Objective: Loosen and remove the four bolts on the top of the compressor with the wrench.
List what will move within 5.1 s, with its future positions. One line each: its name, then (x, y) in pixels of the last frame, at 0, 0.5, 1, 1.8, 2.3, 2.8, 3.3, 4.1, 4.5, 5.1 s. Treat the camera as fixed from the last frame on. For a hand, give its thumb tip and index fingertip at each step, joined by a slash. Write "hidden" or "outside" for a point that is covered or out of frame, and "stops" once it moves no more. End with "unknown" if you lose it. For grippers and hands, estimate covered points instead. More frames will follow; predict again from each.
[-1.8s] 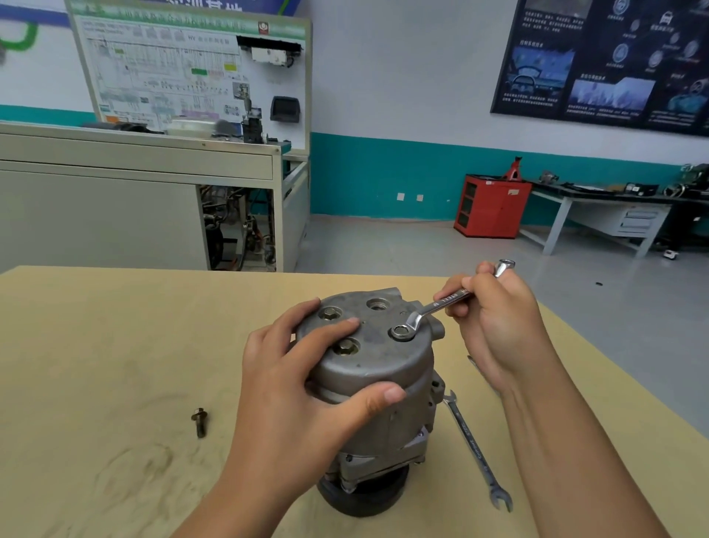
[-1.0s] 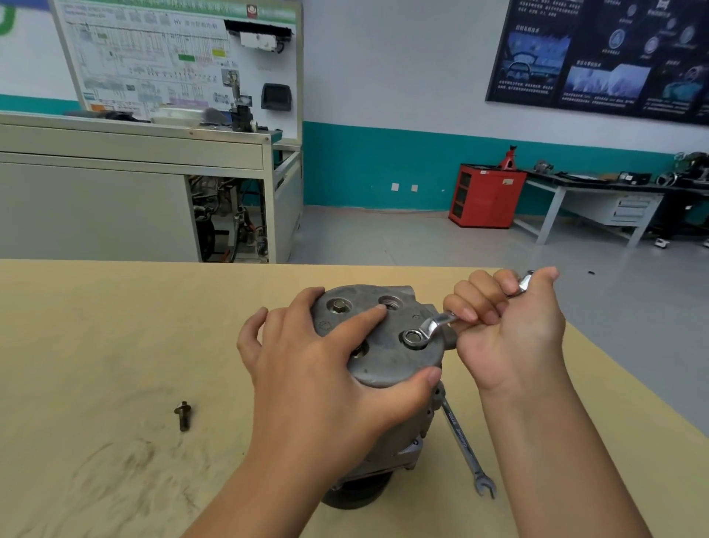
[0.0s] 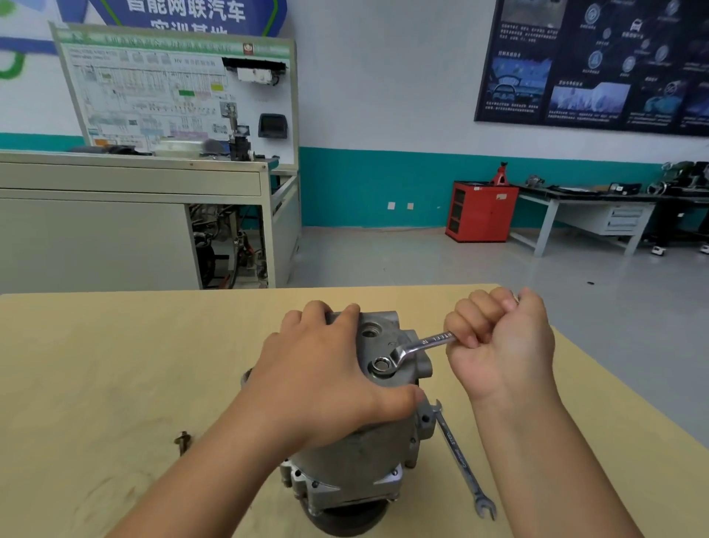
silver double-ended ring wrench: (445, 337) (438, 351) (467, 317) (418, 328) (284, 366) (446, 426) (509, 419) (384, 311) (335, 381) (503, 368)
grey metal compressor: (352, 427) (365, 432) (373, 428) (368, 433) (373, 428) (377, 424) (373, 427) stops
short dark flange bolt: (381, 365) (381, 365) (381, 365) (413, 375) (415, 376) (419, 377) (413, 406) (413, 380) (412, 382) (411, 387)
left hand: (422, 397)/(367, 297) (417, 420)/(404, 305) (432, 412)/(400, 296) (454, 403)/(388, 298) unknown
right hand: (507, 289)/(508, 311) (457, 285)/(486, 305) (532, 234)/(518, 266) (389, 268)/(398, 292) (277, 348)/(241, 340) (471, 471)/(440, 484) (676, 441)/(632, 443) (368, 314)/(375, 327) (347, 368)/(332, 360) (479, 346)/(461, 337)

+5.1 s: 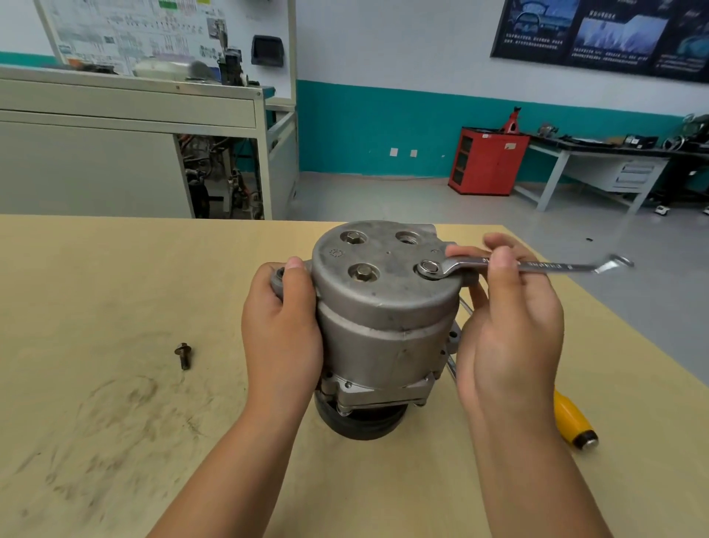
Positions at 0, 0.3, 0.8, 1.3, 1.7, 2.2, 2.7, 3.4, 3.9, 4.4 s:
silver double-ended ring wrench: (523, 266) (462, 229) (350, 277) (549, 290) (451, 224) (351, 268) (542, 280) (349, 234) (536, 312) (449, 221)
right hand: (498, 245)/(479, 236) (437, 228)/(428, 238) (396, 251)/(365, 251) (490, 256)/(451, 250) (431, 226)/(422, 258) (383, 255)/(358, 246) (504, 250)/(477, 241) (376, 231)/(354, 242) (460, 262)/(438, 237) (431, 227)/(428, 250)

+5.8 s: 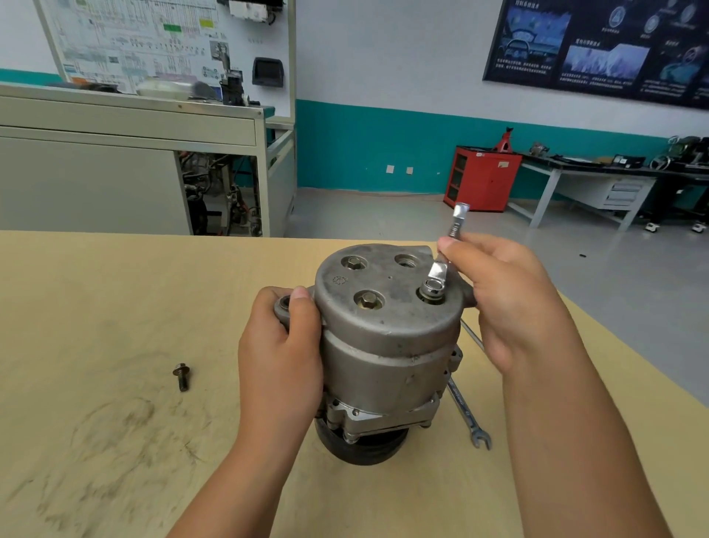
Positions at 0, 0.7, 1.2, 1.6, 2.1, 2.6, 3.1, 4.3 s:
silver double-ended ring wrench: (449, 244) (393, 342) (526, 280) (408, 236) (419, 348) (512, 265) (346, 267) (336, 275)
right hand: (435, 239)/(426, 244) (378, 322)/(369, 298) (490, 263)/(506, 248) (394, 233)/(390, 232) (414, 300)/(394, 280) (477, 256)/(489, 235) (362, 257)/(329, 259) (365, 257)/(353, 274)

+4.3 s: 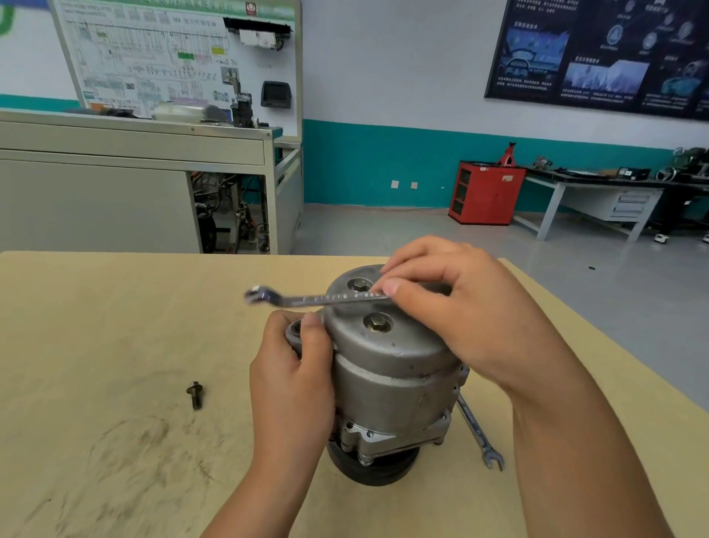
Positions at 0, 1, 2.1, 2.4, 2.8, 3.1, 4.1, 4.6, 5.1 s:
silver double-ended ring wrench: (349, 297) (482, 279) (537, 380) (562, 355) (601, 325) (583, 338) (558, 330) (569, 323) (564, 307)
short dark flange bolt: (195, 395) (195, 395) (195, 395) (195, 395) (195, 395) (195, 395) (195, 395) (217, 398) (256, 375)
short dark flange bolt: hidden (444, 305) (447, 307) (447, 303) (427, 282) (408, 263) (185, 399) (202, 392) (248, 367)
left hand: (304, 307)/(320, 342) (311, 315)/(321, 343) (375, 277)/(405, 254) (459, 314)/(477, 269) (463, 310)/(478, 278) (420, 266)/(427, 240) (185, 386)/(186, 383) (223, 405)/(211, 373) (246, 374)/(248, 351)
right hand: (376, 280)/(365, 296) (460, 276)/(461, 284) (457, 313)/(439, 300) (473, 315)/(489, 287) (526, 283)/(531, 282) (512, 299)/(512, 298) (466, 298)/(468, 295) (499, 283)/(466, 299) (513, 274)/(498, 297)

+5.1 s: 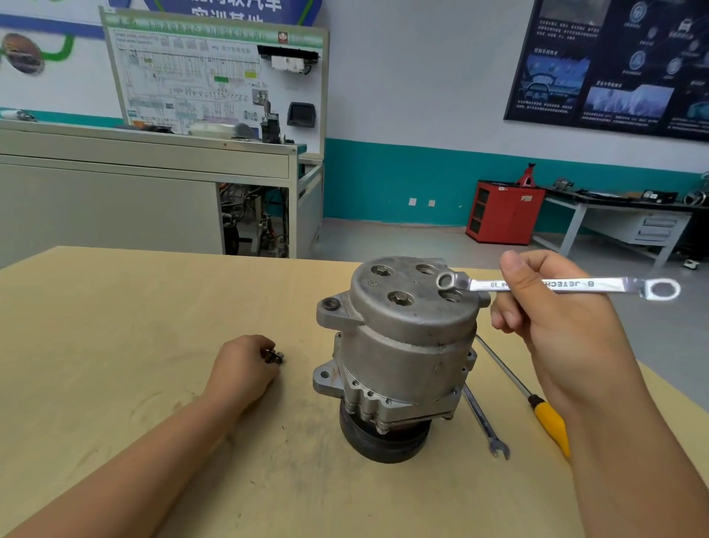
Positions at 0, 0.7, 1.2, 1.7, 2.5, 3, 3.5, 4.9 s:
silver double-ended ring wrench: (556, 285) (501, 303) (493, 321) (495, 319) (504, 313) (500, 277) (474, 264) (502, 263)
grey metal compressor: (403, 357) (403, 357) (408, 361) (408, 358) (411, 357) (409, 356) (406, 353) (418, 351)
short dark flange bolt: (277, 358) (291, 352) stops
short dark flange bolt: (268, 355) (277, 352) (283, 350) stops
left hand: (267, 359)/(270, 339) (283, 319)/(277, 299) (465, 339)/(394, 260) (468, 332)/(402, 283) (467, 323)/(406, 287) (442, 300)/(385, 249) (434, 298)/(373, 249) (452, 294)/(388, 250)
right hand: (510, 255)/(499, 279) (469, 278)/(488, 302) (462, 291)/(468, 321) (460, 302)/(453, 323) (494, 272)/(480, 273) (548, 210)/(512, 266) (500, 199)/(488, 247) (583, 200)/(556, 218)

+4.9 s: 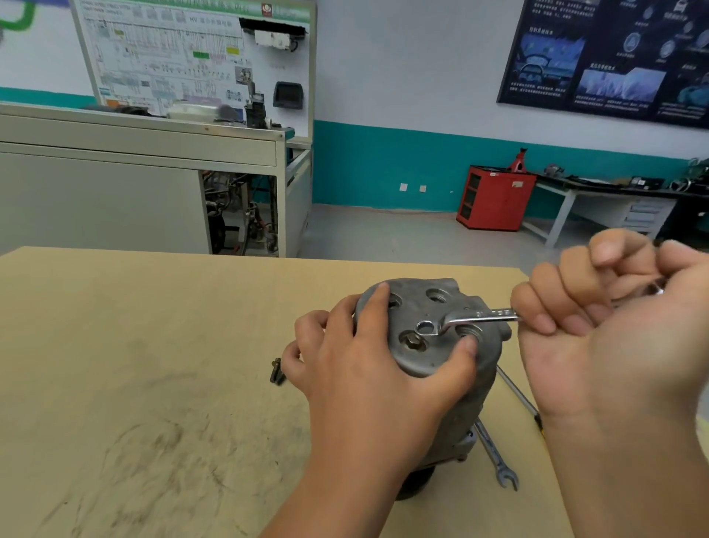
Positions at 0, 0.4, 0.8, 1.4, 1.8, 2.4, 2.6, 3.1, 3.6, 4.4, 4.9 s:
silver double-ended ring wrench: (537, 311) (530, 327) (519, 311) (520, 286) (529, 326) (494, 296) (517, 312) (548, 340) (486, 296) (541, 339) (500, 317)
grey metal compressor: (427, 386) (424, 391) (426, 394) (432, 388) (434, 394) (436, 388) (439, 389) (442, 389) (436, 390) (437, 392) (421, 387)
left hand: (476, 344)/(395, 276) (477, 345)/(397, 277) (473, 342)/(394, 279) (483, 349)/(390, 273) (481, 350)/(393, 276) (485, 349)/(397, 274) (489, 351)/(399, 275) (491, 350)/(401, 277) (482, 347)/(393, 278) (521, 364)/(396, 275) (494, 370)/(386, 276)
right hand: (642, 243)/(610, 266) (613, 273)/(606, 299) (577, 254)/(589, 278) (592, 206)/(590, 237) (606, 267)/(609, 294) (539, 209)/(541, 229) (578, 254)/(584, 267) (658, 271)/(622, 292) (525, 208)/(516, 233) (598, 300)/(608, 309) (576, 244)/(556, 269)

